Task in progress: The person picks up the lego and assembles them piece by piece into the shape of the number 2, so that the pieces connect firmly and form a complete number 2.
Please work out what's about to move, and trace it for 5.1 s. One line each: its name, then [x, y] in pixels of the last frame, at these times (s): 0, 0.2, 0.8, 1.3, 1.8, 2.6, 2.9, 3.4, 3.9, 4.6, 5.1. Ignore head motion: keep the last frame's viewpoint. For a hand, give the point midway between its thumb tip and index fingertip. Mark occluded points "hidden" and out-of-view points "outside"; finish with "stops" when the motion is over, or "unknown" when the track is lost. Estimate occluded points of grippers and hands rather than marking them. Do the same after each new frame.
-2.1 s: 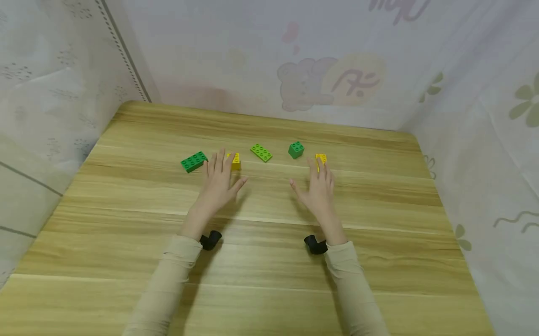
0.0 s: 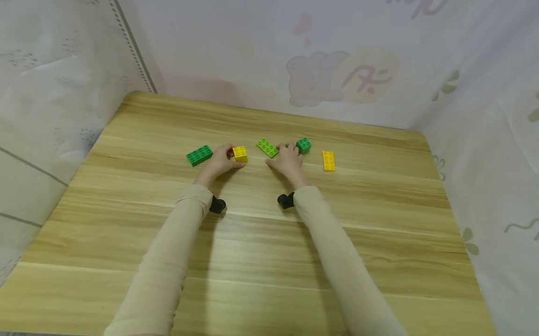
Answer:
lime green flat lego plate: [268, 147] [267, 148] [275, 158] [285, 170] [285, 179] [282, 185] stops
yellow square lego brick: [240, 153] [240, 153] [240, 153] [240, 153] [240, 153] [244, 146] [249, 132] [264, 143] [275, 165] [278, 177] [278, 177]
left hand: [234, 158] [233, 157] [233, 156] [234, 156] [234, 156] [237, 149] [244, 136] [259, 148] [270, 170] [271, 181] [271, 182]
right hand: [264, 153] [262, 151] [272, 161] [283, 173] [284, 182] [281, 187] stops

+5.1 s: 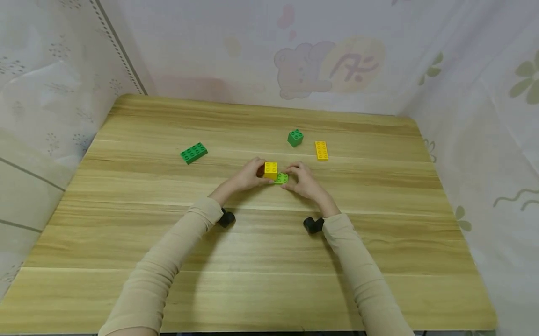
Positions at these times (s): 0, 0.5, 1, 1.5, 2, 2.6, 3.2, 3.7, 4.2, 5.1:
yellow flat lego plate: [321, 150] [321, 150] [321, 150] [321, 150] [321, 150] [321, 150] [321, 150] [319, 149] [319, 149] [318, 139]
right hand: [275, 179] [275, 180] [275, 179] [275, 179] [276, 178] [307, 163] [313, 152] [314, 150] [314, 151] [312, 142]

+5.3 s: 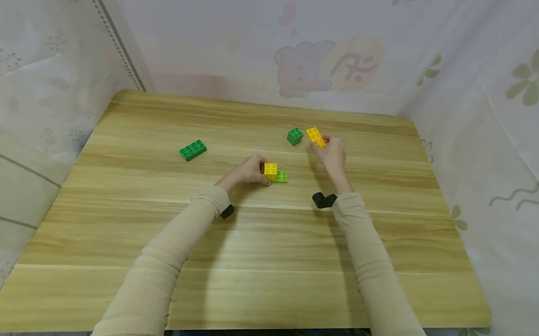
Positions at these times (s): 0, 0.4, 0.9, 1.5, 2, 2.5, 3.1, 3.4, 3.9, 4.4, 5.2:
yellow flat lego plate: [316, 137] [313, 137] [307, 135] [300, 137] [291, 143] [284, 154] [281, 160] [280, 163] stops
right hand: [310, 140] [308, 140] [301, 138] [294, 140] [285, 146] [277, 157] [274, 162] [274, 165] stops

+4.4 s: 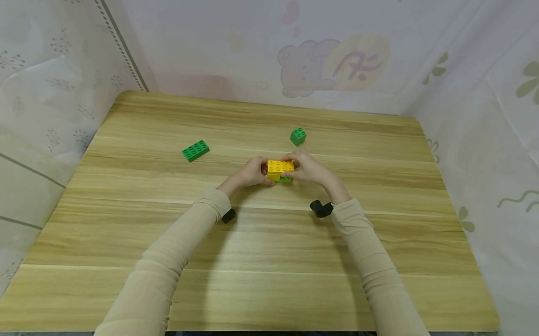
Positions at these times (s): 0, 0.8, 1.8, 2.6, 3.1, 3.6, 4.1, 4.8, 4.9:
right hand: [274, 169] [274, 169] [274, 171] [275, 172] [296, 161] [297, 151] [296, 146] [291, 139] [291, 139]

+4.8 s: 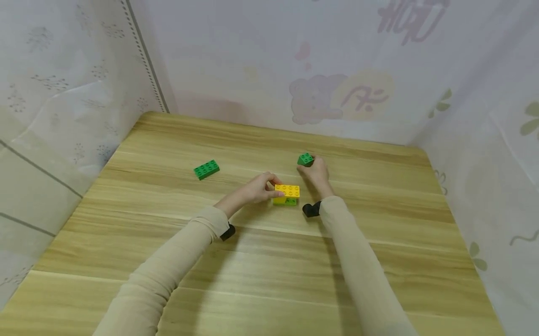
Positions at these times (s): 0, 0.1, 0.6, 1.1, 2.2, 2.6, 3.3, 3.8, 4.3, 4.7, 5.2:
green square lego brick: [306, 161] [305, 160] [306, 162] [311, 164] [304, 176] [300, 181] [297, 184] stops
right hand: [298, 161] [299, 162] [298, 164] [301, 165] [295, 178] [289, 184] [288, 188] stops

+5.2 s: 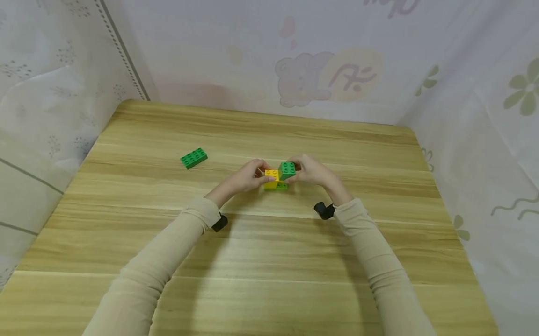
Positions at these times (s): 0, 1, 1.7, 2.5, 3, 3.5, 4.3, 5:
left hand: [265, 176] [265, 175] [265, 176] [264, 175] [264, 176] [259, 178] [232, 165] [205, 152]

